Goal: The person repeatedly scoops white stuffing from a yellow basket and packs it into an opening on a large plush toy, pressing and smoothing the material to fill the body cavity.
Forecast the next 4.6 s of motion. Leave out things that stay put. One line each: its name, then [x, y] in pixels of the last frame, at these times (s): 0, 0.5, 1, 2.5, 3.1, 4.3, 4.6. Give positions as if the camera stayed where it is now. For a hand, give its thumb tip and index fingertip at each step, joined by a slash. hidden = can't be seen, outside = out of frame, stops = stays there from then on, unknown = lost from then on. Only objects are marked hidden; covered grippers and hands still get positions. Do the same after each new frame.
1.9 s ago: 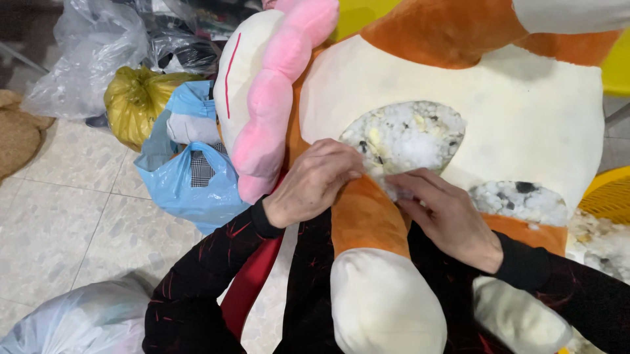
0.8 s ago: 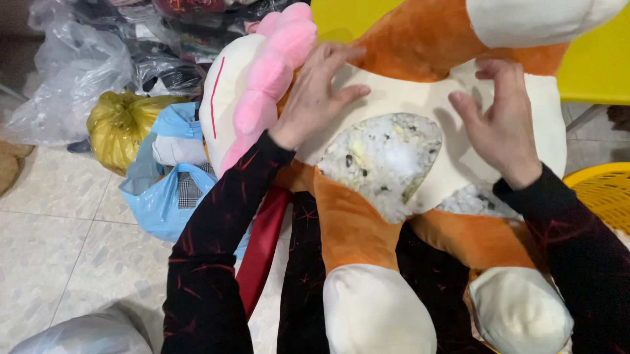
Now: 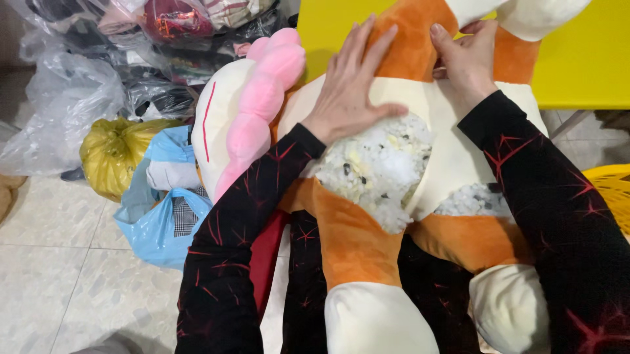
large orange and white plush toy with pink mane: [392, 120] [392, 122] [392, 125] [391, 135] [398, 136] [404, 136] [408, 131]
left hand: [402, 110]/[389, 32] [390, 81]/[410, 18] [375, 53]/[374, 30] [379, 180]/[378, 164] [382, 165]/[383, 142] [398, 180]/[426, 172] [429, 191]/[453, 188]
right hand: [436, 25]/[463, 24] [429, 138]/[433, 110] [360, 134]/[374, 127] [407, 203]/[432, 186] [400, 166]/[413, 135] [491, 233]/[469, 205] [474, 250]/[463, 205]

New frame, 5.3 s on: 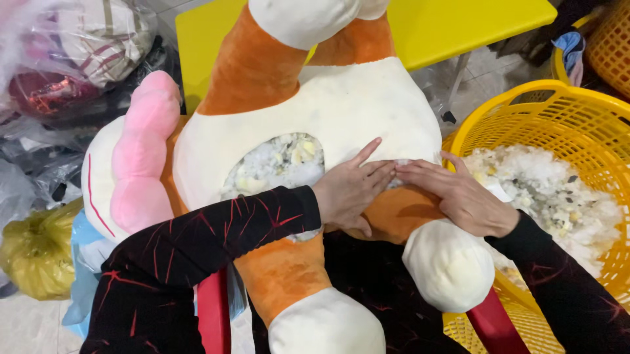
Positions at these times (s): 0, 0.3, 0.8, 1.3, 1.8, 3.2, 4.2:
large orange and white plush toy with pink mane: [290, 143] [293, 141] [285, 140] [284, 137] [273, 141] [227, 171] [210, 180]
left hand: [366, 235]/[388, 171] [363, 210]/[371, 169] [357, 226]/[384, 177] [270, 204]/[283, 171] [233, 284]/[233, 219] [233, 286]/[205, 228] [237, 305]/[192, 236]
right hand: [445, 205]/[402, 168] [399, 189]/[397, 162] [413, 196]/[403, 176] [465, 191]/[449, 163] [343, 280]/[282, 217] [231, 236]/[238, 230] [232, 267]/[216, 244]

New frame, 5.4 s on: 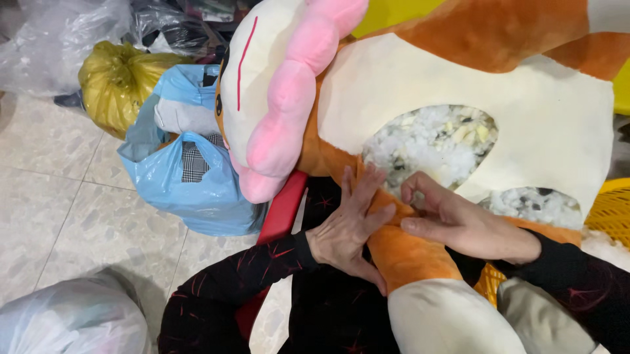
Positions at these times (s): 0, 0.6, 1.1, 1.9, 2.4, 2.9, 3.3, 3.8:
left hand: [388, 296]/[403, 213] [403, 283]/[410, 283] [406, 203]/[428, 175] [416, 218]/[435, 186] [411, 229]/[420, 196] [353, 167]/[343, 125] [367, 174]/[362, 123] [426, 199]/[452, 154]
right hand: [402, 226]/[399, 205] [420, 221]/[411, 196] [477, 206]/[472, 195] [473, 239]/[440, 197] [456, 240]/[424, 208] [392, 181]/[368, 143] [386, 153]/[372, 126] [498, 204]/[464, 177]

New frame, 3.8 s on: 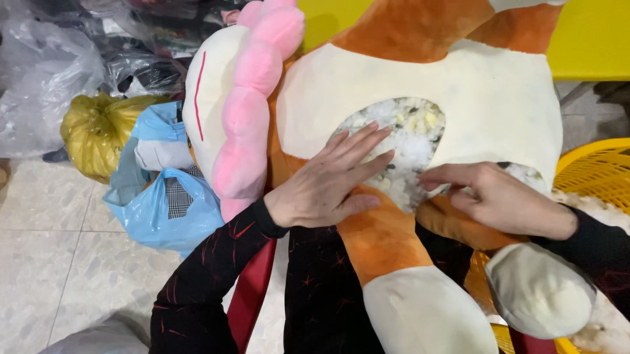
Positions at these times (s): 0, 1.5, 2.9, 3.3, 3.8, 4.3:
large orange and white plush toy with pink mane: [406, 108] [382, 120] [382, 120] [395, 115] [400, 113] [392, 110]
handful of white stuffing: hidden hidden [618, 149] [385, 154] [374, 143] [388, 144]
left hand: [374, 205]/[392, 159] [613, 273]/outside [594, 183]/outside [351, 166]/[377, 148] [362, 171]/[366, 112] [356, 154]/[361, 152]
right hand: [453, 198]/[419, 176] [585, 265]/[587, 255] outside/[615, 122] [405, 166]/[399, 157] [418, 171]/[392, 140] [427, 142]/[419, 135]

